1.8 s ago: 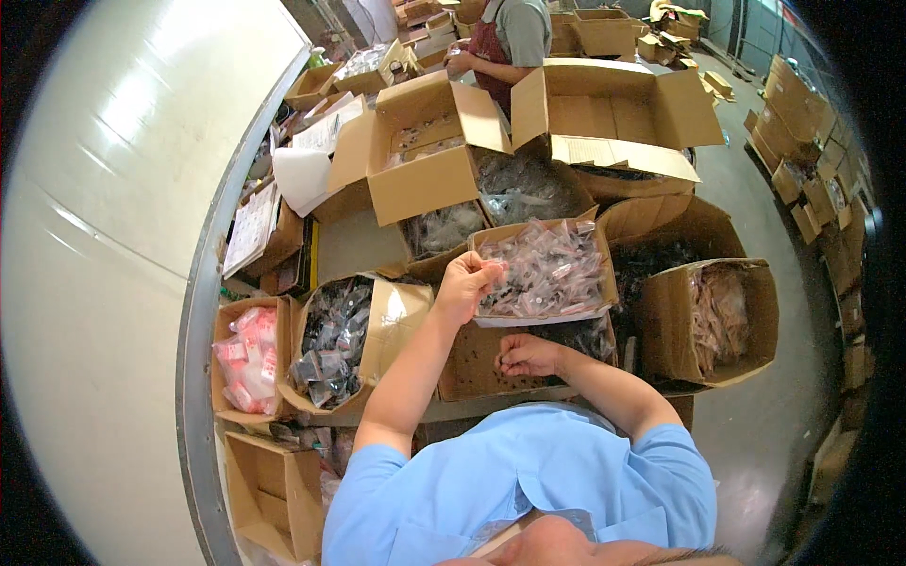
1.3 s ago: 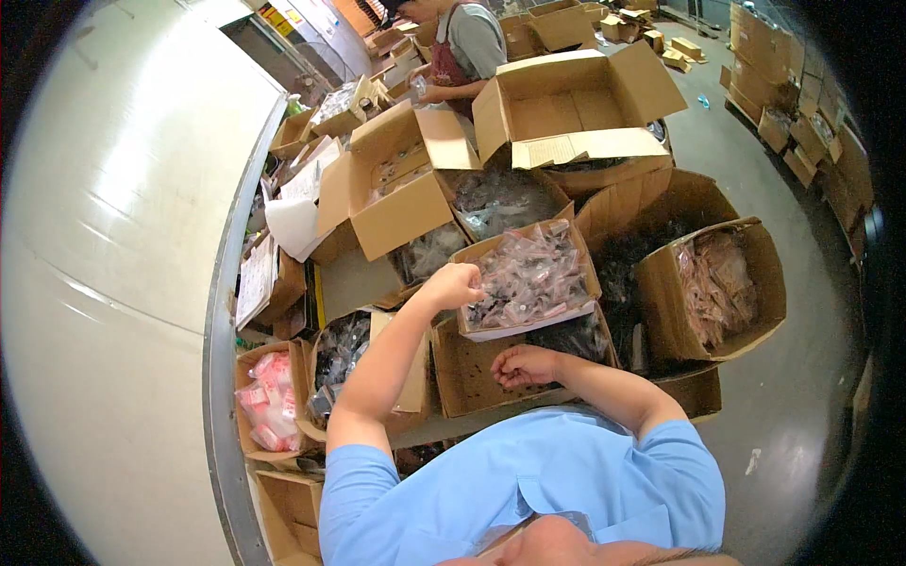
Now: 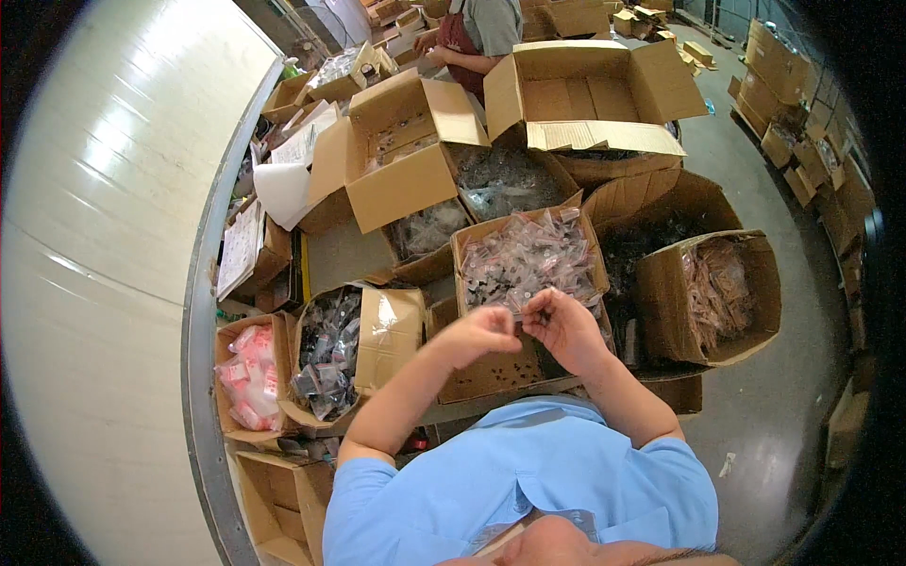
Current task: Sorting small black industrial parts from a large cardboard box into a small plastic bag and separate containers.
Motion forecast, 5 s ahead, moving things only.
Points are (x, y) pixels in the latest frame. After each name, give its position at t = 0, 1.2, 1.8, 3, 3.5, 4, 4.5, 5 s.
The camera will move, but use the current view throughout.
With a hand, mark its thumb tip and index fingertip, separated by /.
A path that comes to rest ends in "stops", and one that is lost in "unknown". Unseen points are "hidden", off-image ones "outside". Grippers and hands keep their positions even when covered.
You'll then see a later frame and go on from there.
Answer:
small clear zip bag: (515, 320) (527, 357) hidden (532, 345) (395, 147) hidden hidden hidden
left hand: (516, 341)/(510, 332) (551, 367)/(534, 360) (538, 366)/(541, 348) (529, 337)/(526, 333) (388, 147)/(388, 148) (546, 273)/(547, 253) (541, 260)/(537, 255) (511, 234)/(507, 242)
right hand: (551, 293)/(534, 306) (550, 318)/(517, 331) (515, 359)/(494, 344) (541, 342)/(541, 334) (565, 364)/(569, 355) (554, 373)/(557, 362) (555, 380)/(554, 365) (573, 379)/(569, 365)

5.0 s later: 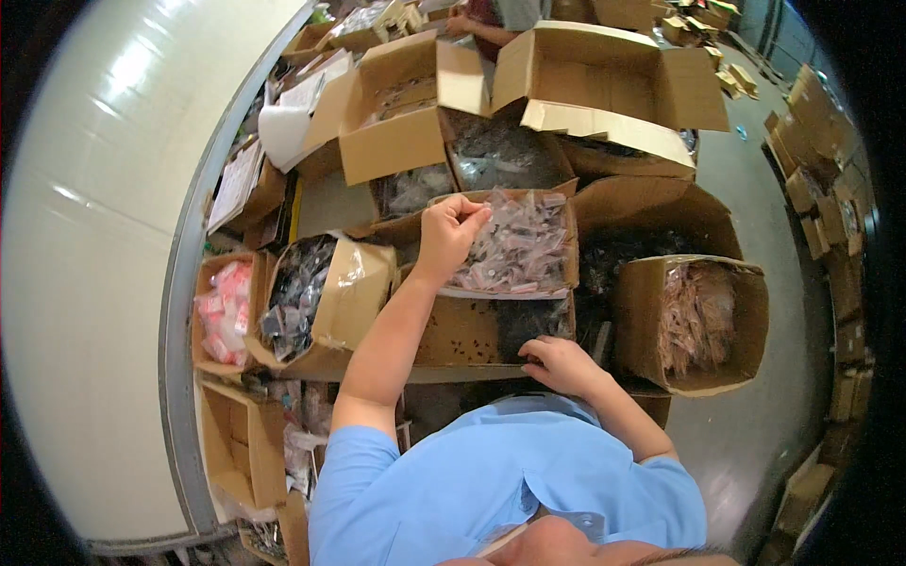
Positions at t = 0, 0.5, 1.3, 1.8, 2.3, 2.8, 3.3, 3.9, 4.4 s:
small clear zip bag: (488, 216) (396, 322) (378, 344) (386, 331) hidden hidden hidden hidden hidden
left hand: (486, 210)/(481, 216) (390, 309)/(395, 308) (378, 324)/(378, 329) (382, 303)/(394, 312) (395, 300)/(401, 309) (400, 299)/(406, 308) (400, 302)/(406, 309) (450, 259)/(445, 254) (454, 223)/(453, 216)
right hand: (526, 369)/(525, 354) (460, 326)/(447, 313) (483, 358)/(478, 356) (450, 356)/(449, 351) (523, 304)/(512, 287) (506, 294)/(502, 281) (480, 310)/(476, 294) (482, 354)/(477, 348) (481, 354)/(478, 354)

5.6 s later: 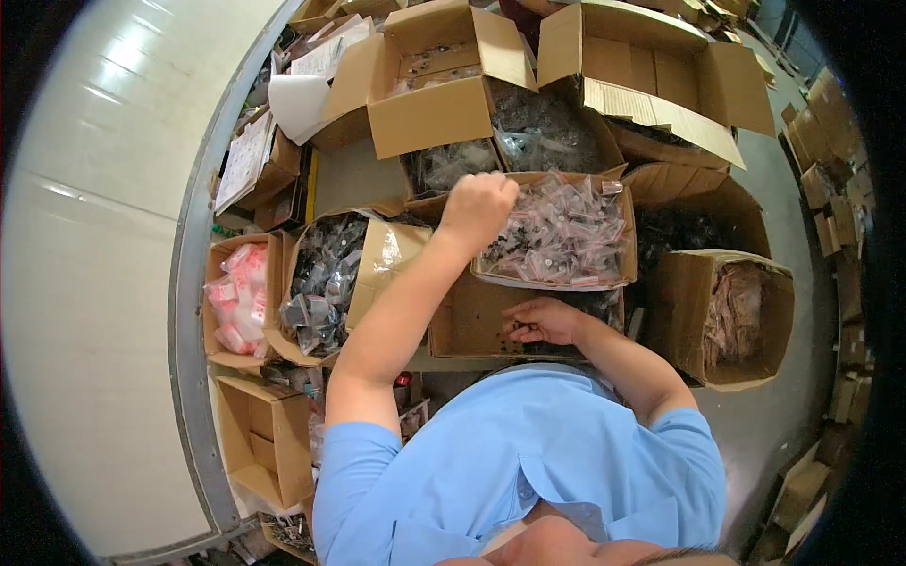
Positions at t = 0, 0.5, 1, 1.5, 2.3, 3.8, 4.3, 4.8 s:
small clear zip bag: hidden hidden hidden (473, 325) (516, 327) hidden hidden hidden
left hand: (506, 205)/(506, 205) (508, 216)/(490, 211) (436, 287)/(432, 291) (491, 323)/(480, 323) (542, 346)/(544, 322) (509, 112)/(507, 109) (551, 198)/(545, 196) (496, 261)/(494, 261)
right hand: (516, 313)/(505, 312) (519, 310)/(500, 315) (519, 320)/(502, 314) (530, 288)/(501, 304) (525, 327)/(515, 319) (545, 342)/(546, 328) (518, 341)/(501, 335) (527, 344)/(523, 342)

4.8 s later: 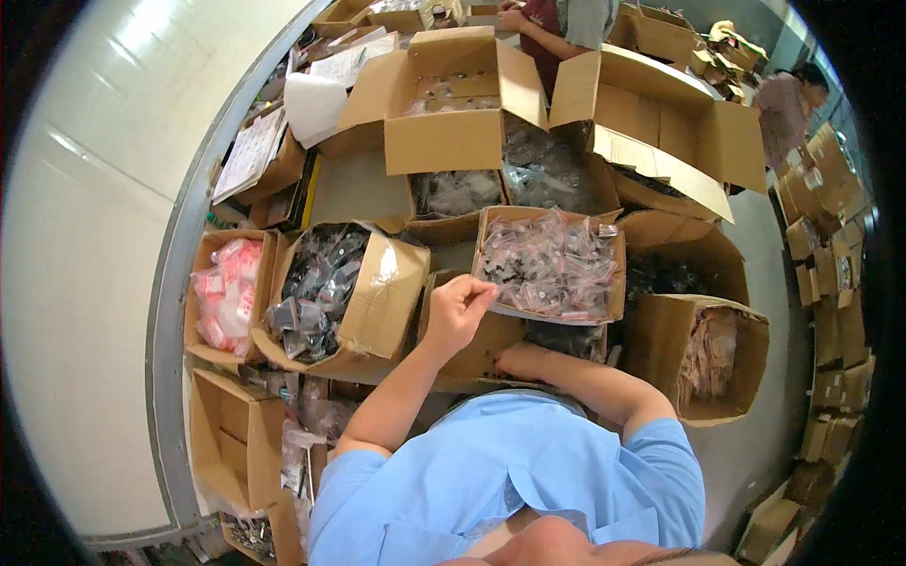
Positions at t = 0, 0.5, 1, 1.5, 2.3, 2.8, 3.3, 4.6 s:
small clear zip bag: (501, 297) (456, 346) (456, 345) (466, 350) (463, 327) (475, 286) hidden (463, 334)
handful of small black parts: hidden (498, 355) (501, 351) (503, 354) (511, 355) (506, 355) (507, 354) (519, 353)
left hand: (495, 290)/(492, 289) (447, 337)/(447, 334) (450, 335)/(451, 338) (462, 338)/(464, 336) (457, 304)/(473, 313) (497, 290)/(492, 286) (491, 249)/(492, 244) (460, 303)/(475, 317)
right hand: (506, 373)/(503, 371) (502, 356)/(494, 352) (510, 338)/(485, 338) (510, 350)/(487, 341) (507, 340)/(491, 338) (506, 350)/(491, 339) (504, 349)/(491, 346) (522, 325)/(499, 337)

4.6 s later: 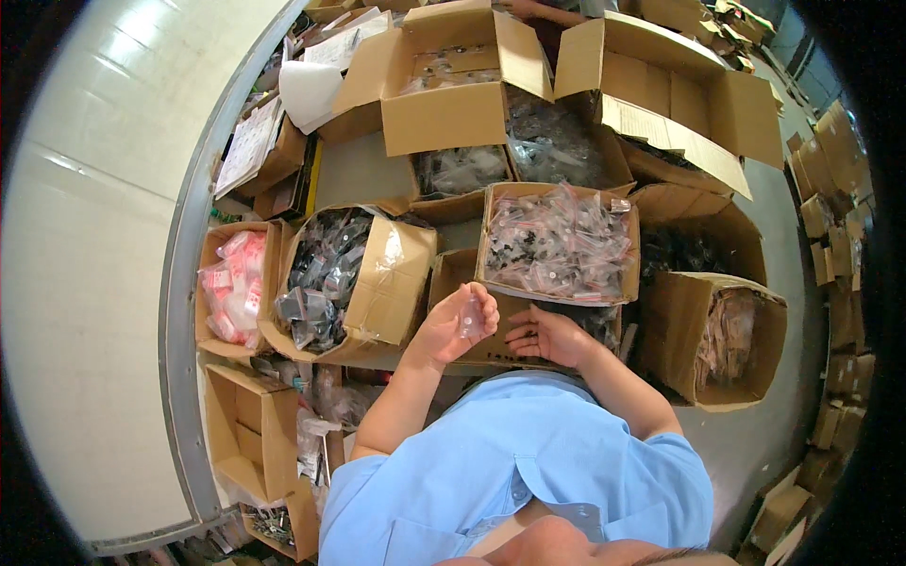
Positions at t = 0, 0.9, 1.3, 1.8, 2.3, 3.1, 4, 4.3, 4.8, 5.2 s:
small clear zip bag: (470, 318) (519, 334) (524, 328) (539, 326) (552, 331) hidden hidden hidden hidden hidden
small clear zip bag: hidden hidden hidden hidden hidden hidden hidden (561, 244) (475, 306) (446, 335)
left hand: (466, 286)/(482, 300) (540, 359)/(542, 336) (532, 335)/(528, 321) (538, 316)/(535, 311) (552, 319)/(548, 315) (480, 151)/(480, 157) (584, 234)/(593, 220) (558, 228)/(556, 232) (468, 288)/(474, 286) (443, 320)/(444, 324)
right hand: (533, 305)/(511, 318) (535, 337)/(523, 330) (540, 341)/(540, 331) (550, 324)/(550, 317) (565, 339)/(571, 335) (550, 348)/(552, 347) (513, 347)/(502, 341) (509, 353)/(505, 354) (507, 345)/(502, 341) (515, 326)/(497, 331)

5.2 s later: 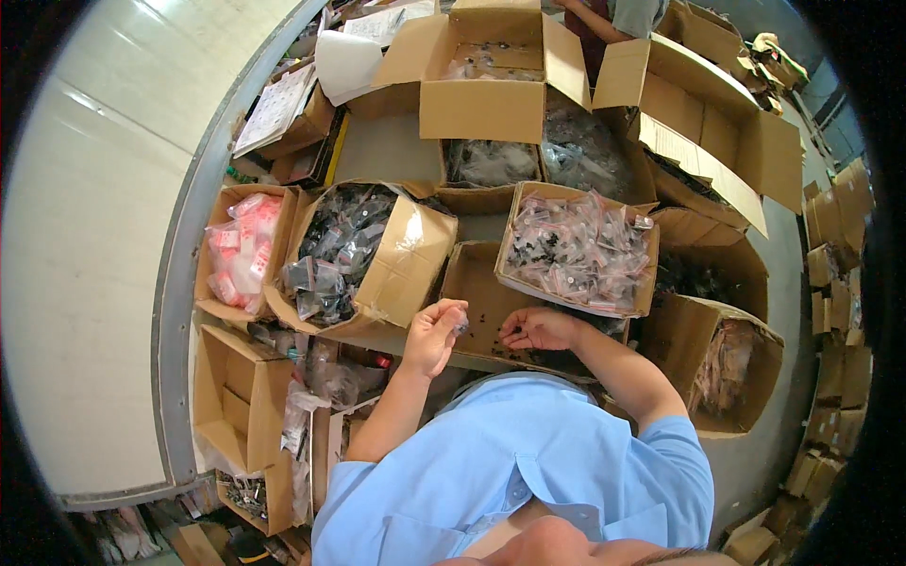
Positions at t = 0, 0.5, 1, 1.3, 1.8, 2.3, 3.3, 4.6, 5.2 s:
small clear zip bag: (459, 324) (462, 343) hidden hidden hidden hidden hidden (553, 328) (567, 334)
handful of small black parts: (515, 333) (517, 337) (523, 342) (524, 342) (524, 340) (524, 342) (529, 340) (561, 329) hidden
left hand: (458, 309)/(457, 313) (469, 328)/(456, 332) (504, 296)/(498, 296) (536, 251)/(530, 243) (522, 236)/(527, 222) (527, 236)/(533, 226) (536, 245)/(524, 233) (565, 355)/(575, 330) (564, 349)/(575, 336)
right hand: (524, 325)/(505, 328) (528, 324)/(497, 320) (526, 329)/(503, 326) (519, 325)/(503, 328) (517, 319)/(505, 330) (517, 321)/(504, 329) (534, 311)/(510, 321) (598, 319)/(544, 309) (556, 346)/(557, 332)

